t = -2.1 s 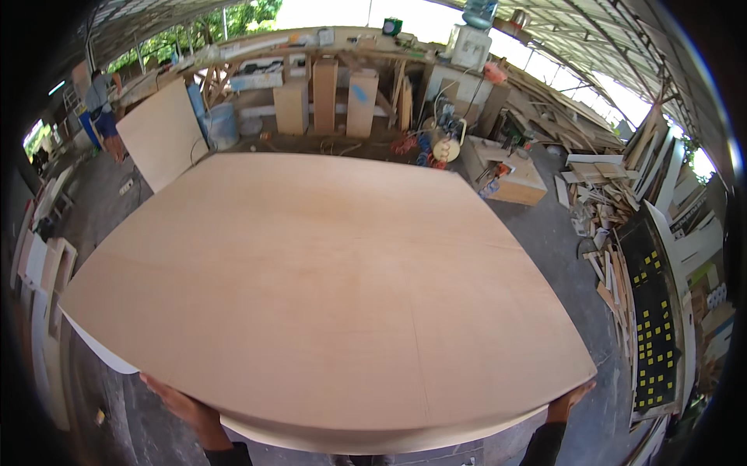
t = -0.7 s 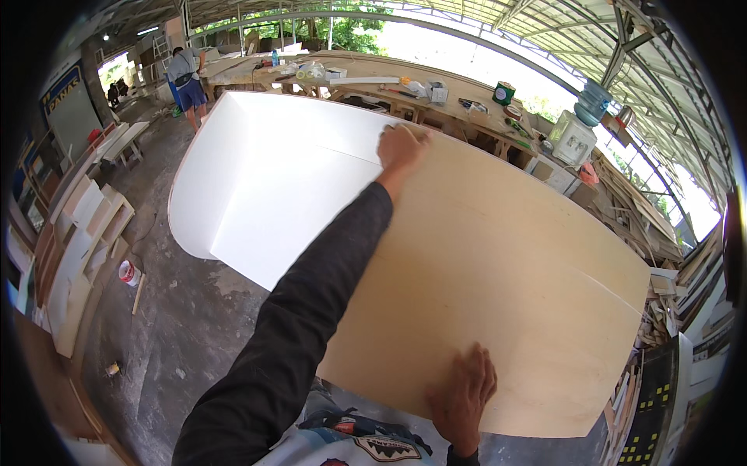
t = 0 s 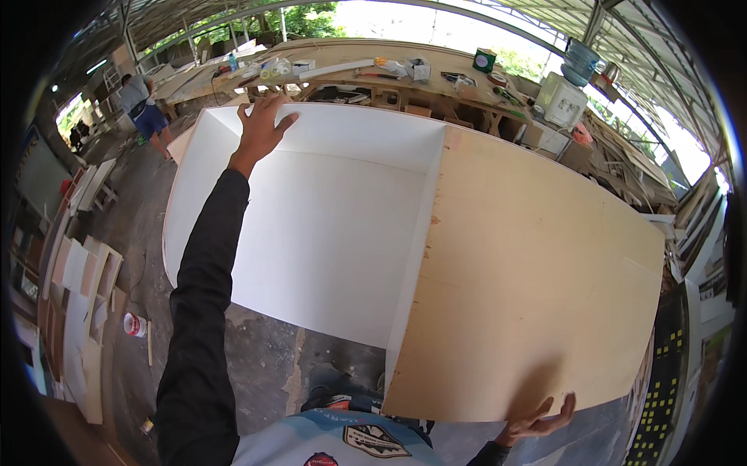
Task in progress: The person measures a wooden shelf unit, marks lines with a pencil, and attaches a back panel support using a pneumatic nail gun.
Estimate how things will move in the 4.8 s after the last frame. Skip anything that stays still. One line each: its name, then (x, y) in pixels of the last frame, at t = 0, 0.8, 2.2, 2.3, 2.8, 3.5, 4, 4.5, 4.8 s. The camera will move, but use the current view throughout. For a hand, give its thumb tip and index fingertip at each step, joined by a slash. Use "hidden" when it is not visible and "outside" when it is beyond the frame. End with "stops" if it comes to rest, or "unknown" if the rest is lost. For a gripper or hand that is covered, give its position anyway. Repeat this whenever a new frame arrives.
wooden shelf unit with white interior: (403, 250) (377, 226) (411, 247) (409, 242) (410, 224) (410, 224) (417, 216) (417, 216) (452, 207)
left hand: (297, 117)/(286, 100) (206, 177)/(212, 173) (191, 175)/(195, 171) (195, 170)/(199, 166) (229, 129)/(230, 132) (226, 124)/(227, 125) (260, 155)/(274, 148) (491, 243)/(499, 241) unknown
right hand: (549, 403)/(565, 394) (459, 389)/(470, 370) (502, 334)/(504, 314) (503, 325)/(505, 305) (497, 233)/(496, 220) (492, 222)/(478, 215) (563, 372)/(552, 360) (587, 314)/(577, 302) (596, 260)/(591, 248)

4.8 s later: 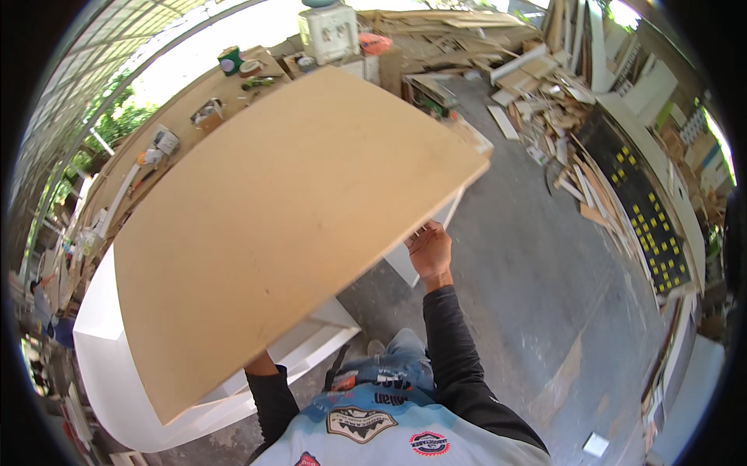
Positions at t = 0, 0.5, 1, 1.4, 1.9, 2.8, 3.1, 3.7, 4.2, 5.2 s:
wooden shelf unit with white interior: (268, 250) (258, 255) (276, 280) (263, 287) (249, 291) stops
black tape measure with yellow blade: hidden hidden hidden hidden hidden hidden hidden outside outside (231, 459)
right hand: (430, 220)/(413, 210) (409, 200)/(395, 196) (441, 223)/(427, 221) (449, 232)/(435, 231) (408, 319)/(404, 323) (431, 427)/(430, 418) (380, 459)/(389, 445) outside outside (249, 432)/(257, 428)

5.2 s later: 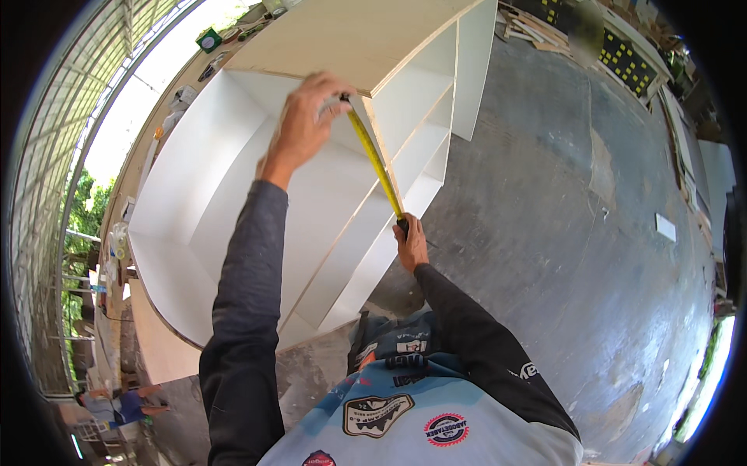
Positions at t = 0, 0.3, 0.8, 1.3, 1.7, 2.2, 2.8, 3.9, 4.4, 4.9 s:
black tape measure with yellow blade: (403, 226) (398, 207) (393, 198) (399, 197) (402, 199) (402, 199) (400, 198) (392, 216) (429, 293) (441, 330)
left hand: (349, 109)/(349, 98) (365, 93)/(371, 83) (367, 91)/(372, 79) (361, 87)/(364, 72) (354, 85)/(354, 68) (348, 80)/(352, 66) (344, 80)/(348, 67) (371, 96)/(368, 89) (352, 203)/(345, 189) (331, 272)/(320, 258)
right hand: (396, 227)/(403, 215) (393, 210)/(401, 201) (390, 198)/(394, 191) (386, 193)/(390, 186) (385, 194)/(389, 186) (385, 192)/(388, 184) (384, 190)/(388, 184) (391, 207)/(392, 205) (416, 294)/(415, 287) (432, 340)/(426, 323)

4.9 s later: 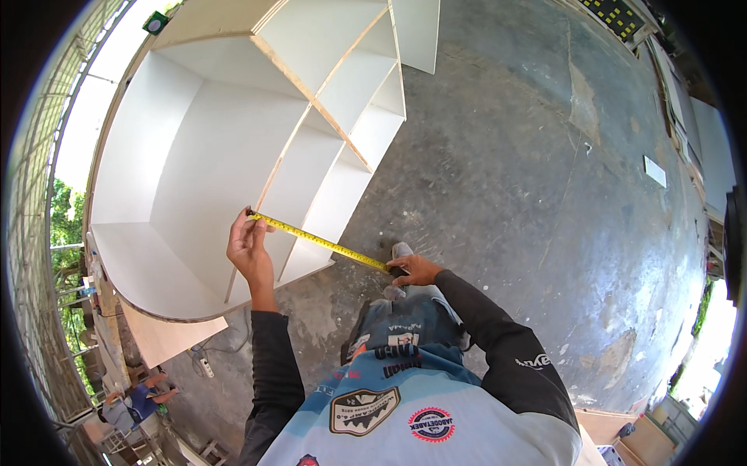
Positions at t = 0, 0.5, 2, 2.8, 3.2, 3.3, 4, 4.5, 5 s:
black tape measure with yellow blade: (397, 271) (404, 243) (405, 162) (370, 116) (367, 119) (368, 119) (352, 122) (357, 128) (361, 148)
left hand: (261, 220)/(250, 207) (303, 246)/(291, 236) (290, 229)/(279, 212) stops
right hand: (394, 282)/(388, 264) (397, 250)/(399, 233) (400, 165)/(401, 149) (369, 112)/(359, 99) (365, 114)/(356, 104) (365, 114)/(357, 104) (345, 126)/(350, 108) (348, 132)/(354, 115) (355, 152)/(361, 135)

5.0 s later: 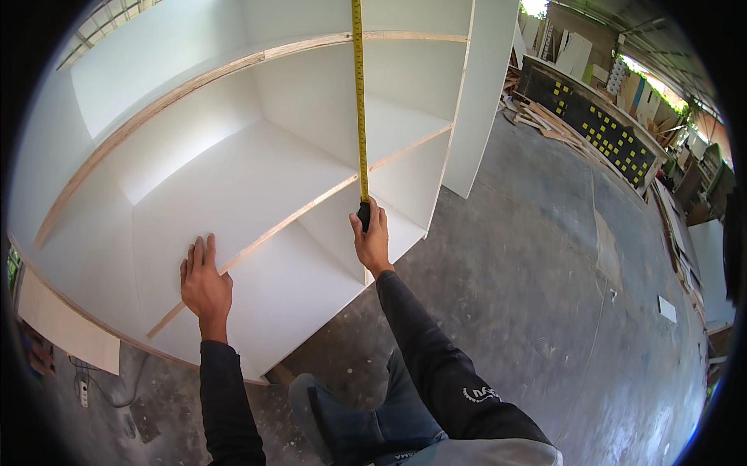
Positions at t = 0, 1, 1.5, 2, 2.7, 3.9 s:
black tape measure with yellow blade: (364, 216) (361, 224) (363, 231) (394, 303) (496, 360) (496, 361)
left hand: (218, 275)/(209, 237) (205, 272)/(202, 234) (201, 271)/(200, 234) (203, 268)/(205, 232) (192, 268)/(194, 239) (195, 263)/(194, 238)
right hand: (353, 216)/(370, 198) (350, 229)/(365, 210) (350, 236)/(365, 216) (383, 310)/(394, 289) (494, 358)/(506, 352) (493, 360)/(504, 355)

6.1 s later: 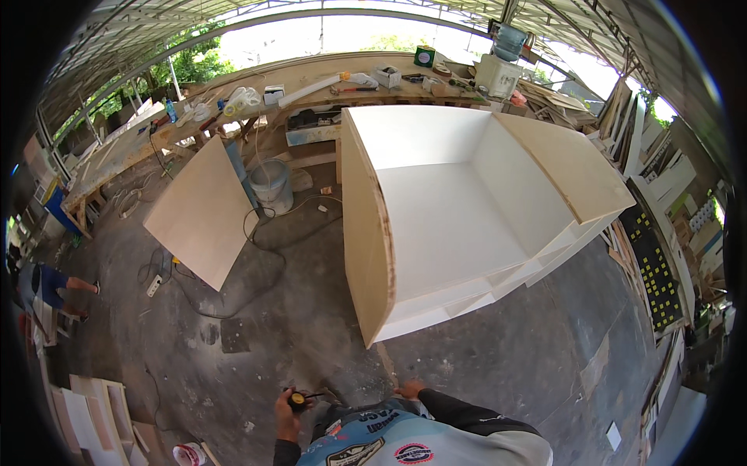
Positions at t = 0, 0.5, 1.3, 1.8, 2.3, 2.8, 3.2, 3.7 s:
black tape measure with yellow blade: (298, 401) (256, 325) (274, 235) (292, 180) (344, 163) (390, 155) (424, 133) (445, 134)
left hand: (289, 390)/(297, 387) (265, 324)/(264, 325) (276, 240)/(275, 234) (291, 186)/(290, 185) (344, 168)/(343, 169) (392, 154)/(394, 161) (414, 134)/(436, 140) (443, 146)/(448, 153)
right hand: (397, 389)/(399, 390) (323, 358)/(315, 354) (320, 301)/(320, 307) (304, 279)/(305, 284) (315, 240)/(315, 243) (337, 201)/(335, 206) (424, 129)/(428, 136) (455, 123)/(459, 123)

